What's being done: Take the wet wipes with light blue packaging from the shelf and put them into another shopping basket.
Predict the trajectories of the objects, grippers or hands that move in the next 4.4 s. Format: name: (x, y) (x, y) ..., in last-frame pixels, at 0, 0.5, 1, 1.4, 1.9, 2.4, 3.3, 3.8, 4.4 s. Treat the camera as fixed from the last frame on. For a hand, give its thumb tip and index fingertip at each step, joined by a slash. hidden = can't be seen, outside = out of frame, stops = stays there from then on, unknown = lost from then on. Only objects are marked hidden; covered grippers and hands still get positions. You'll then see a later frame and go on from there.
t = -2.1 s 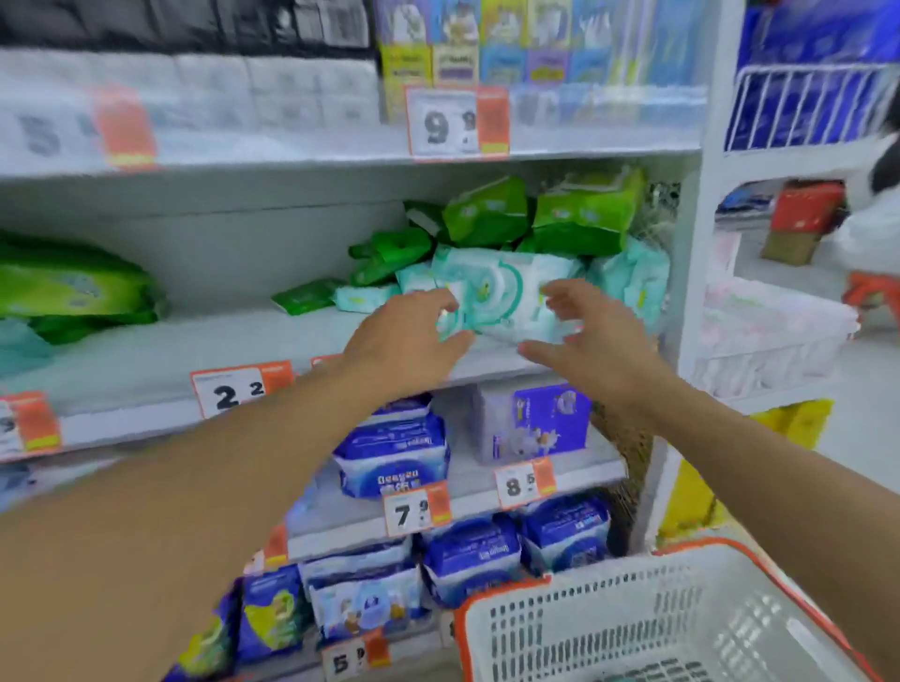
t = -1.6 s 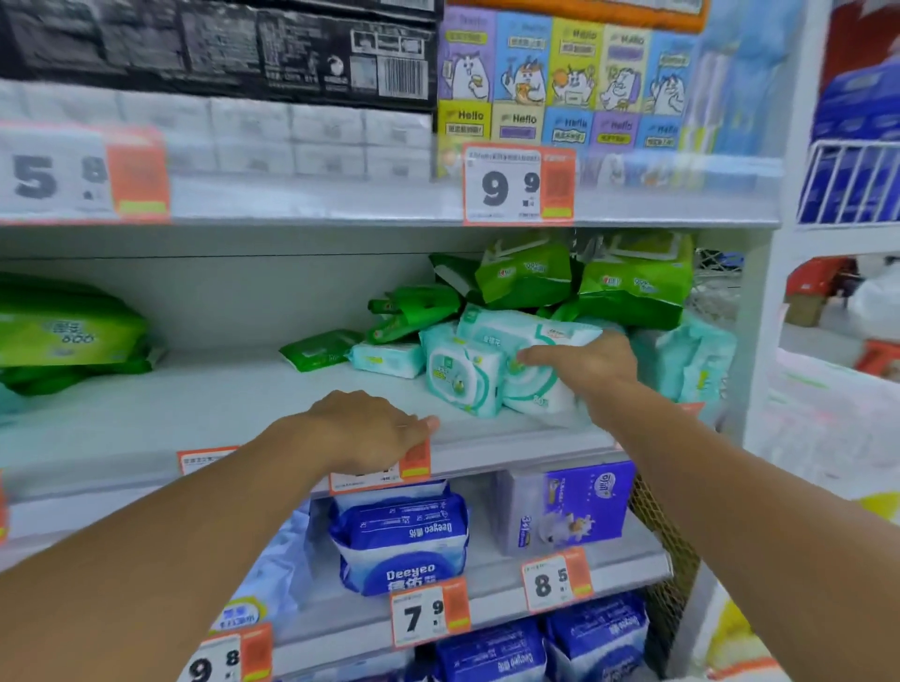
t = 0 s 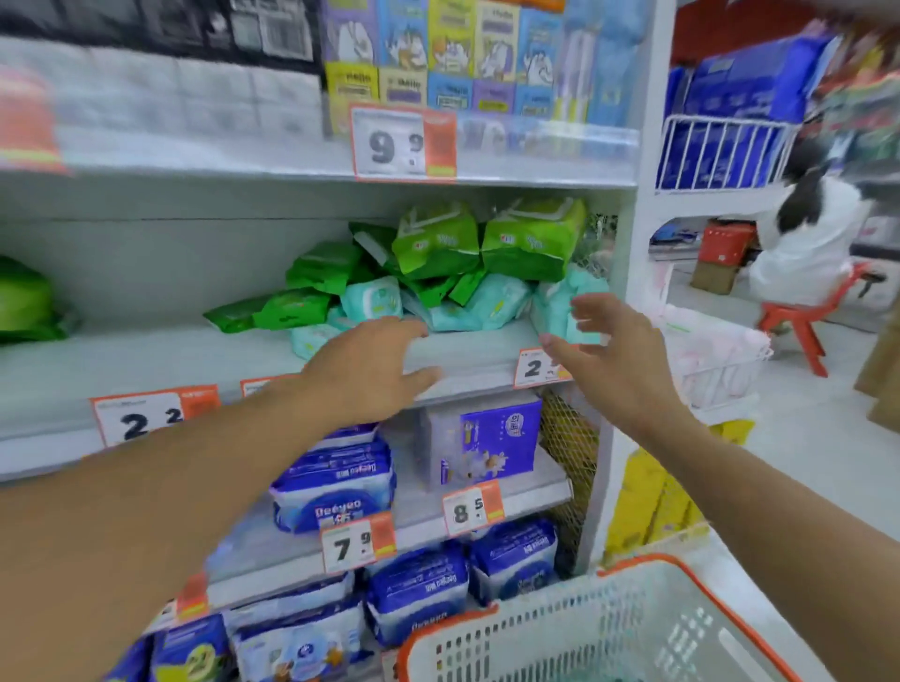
large green wipes pack: (534, 239) (532, 230) (523, 238) (489, 305) (318, 368) outside hidden hidden hidden
large green wipes pack: (437, 242) (437, 242) (437, 242) (437, 242) (437, 242) (437, 242) (437, 242) (423, 288) (232, 409)
left hand: (444, 373)/(432, 333) (387, 347)/(385, 343) (385, 350)/(382, 341) (352, 291)/(352, 293) (202, 303)/(226, 322) outside (172, 339)/(172, 313) (284, 360)/(276, 379) (151, 318)/(178, 341)
right hand: (544, 349)/(572, 320) (517, 202)/(502, 240) (499, 220)/(489, 244) (471, 306)/(467, 324) (322, 410)/(323, 386) outside (337, 298)/(392, 272) (366, 293)/(394, 300) (205, 421)/(209, 411)

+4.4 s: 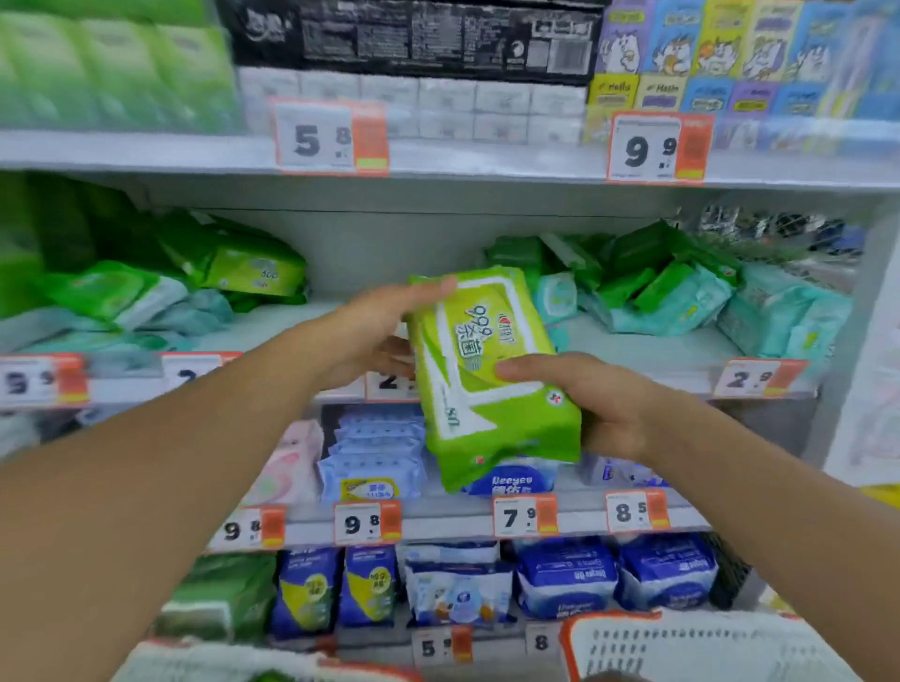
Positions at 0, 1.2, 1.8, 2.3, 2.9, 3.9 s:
large green wipes pack: (489, 377) outside hidden hidden hidden hidden
small light blue wipes pack: hidden hidden (501, 336) (511, 342) (474, 316) hidden
small light blue wipes pack: (555, 297) (555, 297) (555, 297) (544, 302) (516, 296) hidden
left hand: (453, 294)/(452, 315) (407, 361)/(399, 330) (500, 353)/(468, 317) (491, 355)/(475, 344) (485, 295)/(473, 288) (699, 401)/(674, 366)
right hand: (496, 382)/(475, 375) (469, 359)/(464, 361) (542, 316)/(558, 279) (546, 326)/(561, 297) (523, 316)/(537, 299) (863, 462)/(880, 433)

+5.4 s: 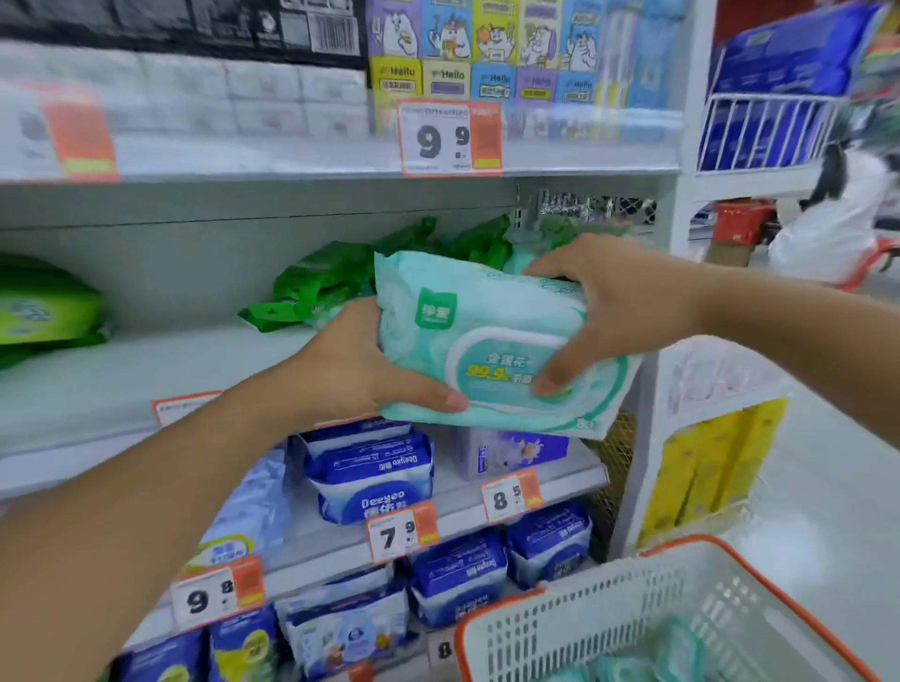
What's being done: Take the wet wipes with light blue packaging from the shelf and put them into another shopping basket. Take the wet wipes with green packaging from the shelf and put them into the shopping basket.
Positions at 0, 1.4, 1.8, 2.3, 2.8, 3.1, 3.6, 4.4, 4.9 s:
small green wipes pouch: hidden (533, 241) (374, 298) (324, 315) outside hidden outside hidden outside
small green wipes pouch: hidden hidden hidden (433, 278) outside outside outside outside outside
small green wipes pouch: hidden hidden hidden hidden (283, 453) (82, 623) outside outside outside
left hand: (455, 409)/(461, 338) (466, 290)/(434, 305) (396, 304)/(380, 299) (340, 313)/(342, 313) (17, 404)/(74, 416) outside outside outside outside
right hand: (541, 394)/(531, 328) (537, 258)/(532, 252) (492, 285)/(474, 245) (485, 286)/(449, 281) (162, 474)/(99, 476) outside outside outside outside

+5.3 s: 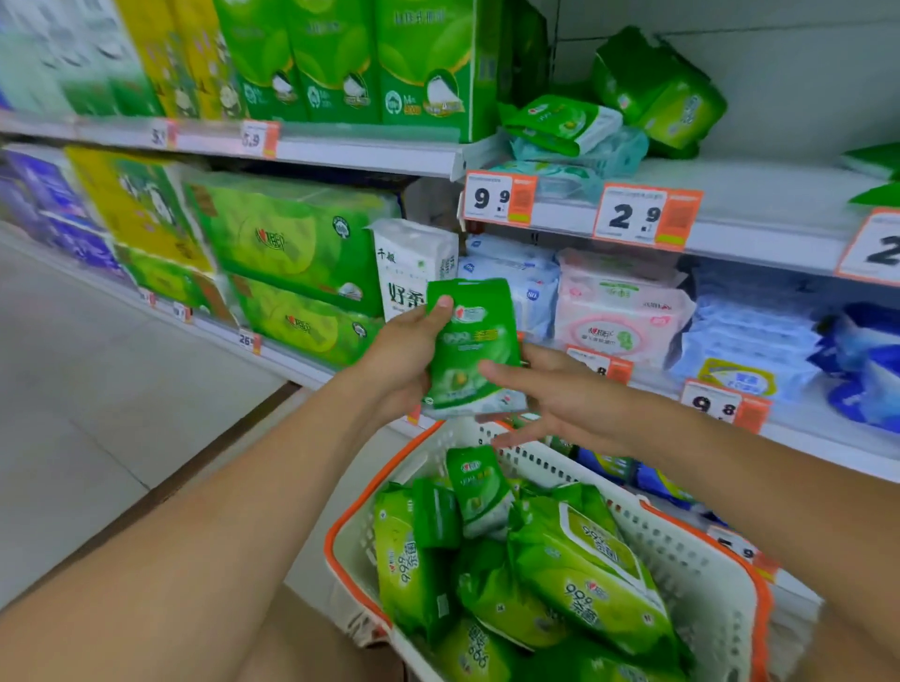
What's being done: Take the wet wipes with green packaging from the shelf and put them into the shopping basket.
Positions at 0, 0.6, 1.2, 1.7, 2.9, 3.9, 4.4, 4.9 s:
small green wipes pouch: (472, 347) (490, 492) stops
small green wipes pouch: outside outside outside outside (586, 331) (501, 430) hidden hidden
small green wipes pouch: hidden outside outside outside (841, 303) (560, 355) (578, 407) (534, 394)
small green wipes pouch: hidden hidden hidden hidden (714, 359) (508, 341) (432, 361) (424, 398)
left hand: (454, 303)/(471, 315) (670, 321)/(657, 302) outside outside (593, 256)/(593, 259) (512, 322)/(524, 353) (431, 282)/(474, 345) (418, 340)/(425, 342)
right hand: (476, 371)/(471, 362) (710, 332)/(703, 322) outside outside (856, 298)/(757, 276) (572, 331)/(551, 325) (575, 369)/(554, 368) (556, 414)/(531, 379)

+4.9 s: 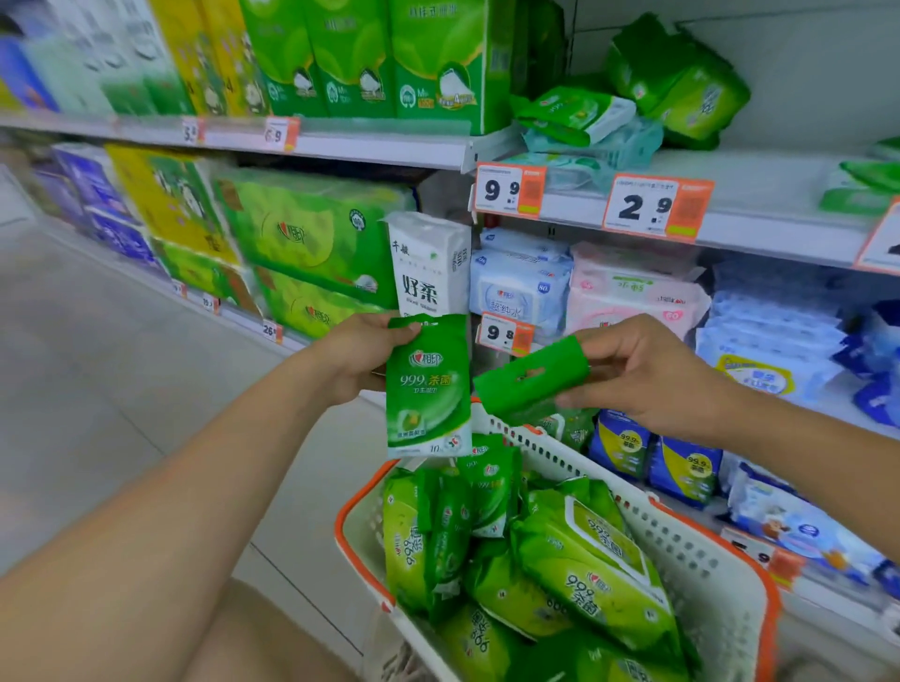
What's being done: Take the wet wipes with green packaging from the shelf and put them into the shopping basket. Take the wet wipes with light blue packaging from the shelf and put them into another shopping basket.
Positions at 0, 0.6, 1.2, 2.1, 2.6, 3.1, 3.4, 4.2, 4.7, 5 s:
small green wipes pouch: (532, 380) (599, 451) (514, 640) hidden hidden hidden hidden hidden hidden hidden
small green wipes pouch: (429, 384) (448, 422) (456, 450) hidden hidden hidden hidden hidden hidden hidden
small green wipes pouch: hidden hidden hidden outside outside (878, 153) (851, 157) stops
left hand: (424, 327)/(432, 329) (459, 367)/(464, 372) (448, 403)/(436, 410) outside outside/(848, 175) outside/(798, 190) outside outside outside outside
right hand: (554, 400)/(530, 366) (577, 386)/(612, 381) (555, 434)/(531, 441) outside outside outside outside unknown

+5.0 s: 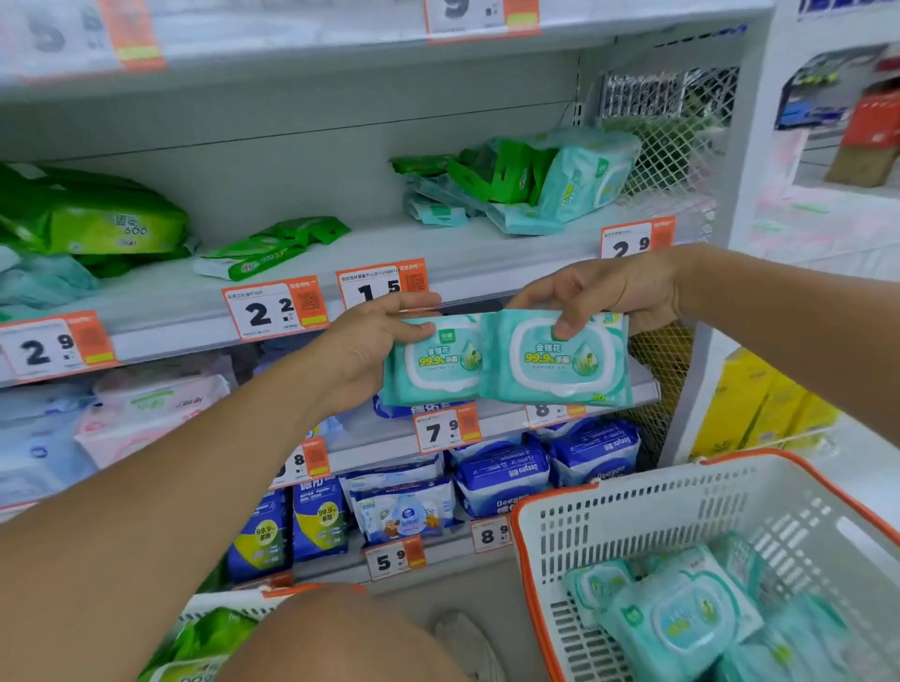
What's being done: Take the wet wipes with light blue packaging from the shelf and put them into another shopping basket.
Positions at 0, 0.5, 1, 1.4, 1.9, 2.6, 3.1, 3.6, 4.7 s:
large light blue wipes pack: (588, 174) (588, 174) (564, 185) (479, 202) (466, 204) (464, 203) (430, 210) hidden (384, 209)
flat light blue wipes pack: (520, 218) (520, 218) (520, 218) (419, 256) (362, 256) (362, 256) (362, 256) (362, 256) hidden
large light blue wipes pack: hidden hidden hidden hidden (525, 147) (522, 148) (548, 136) (428, 156) hidden
left hand: (432, 334)/(445, 303) (576, 313)/(572, 285) (472, 261)/(458, 242) (479, 236)/(451, 205) (453, 219)/(454, 178) (463, 215)/(434, 184) (425, 232)/(399, 185) (429, 233)/(411, 106) (367, 207)/(312, 172)
right hand: (558, 346)/(507, 333) (645, 342)/(633, 334) (597, 178)/(552, 139) (479, 221)/(453, 166) (552, 155)/(536, 126) (546, 163)/(539, 139) (577, 166)/(569, 104) (471, 211)/(433, 136) (476, 196)/(473, 175)

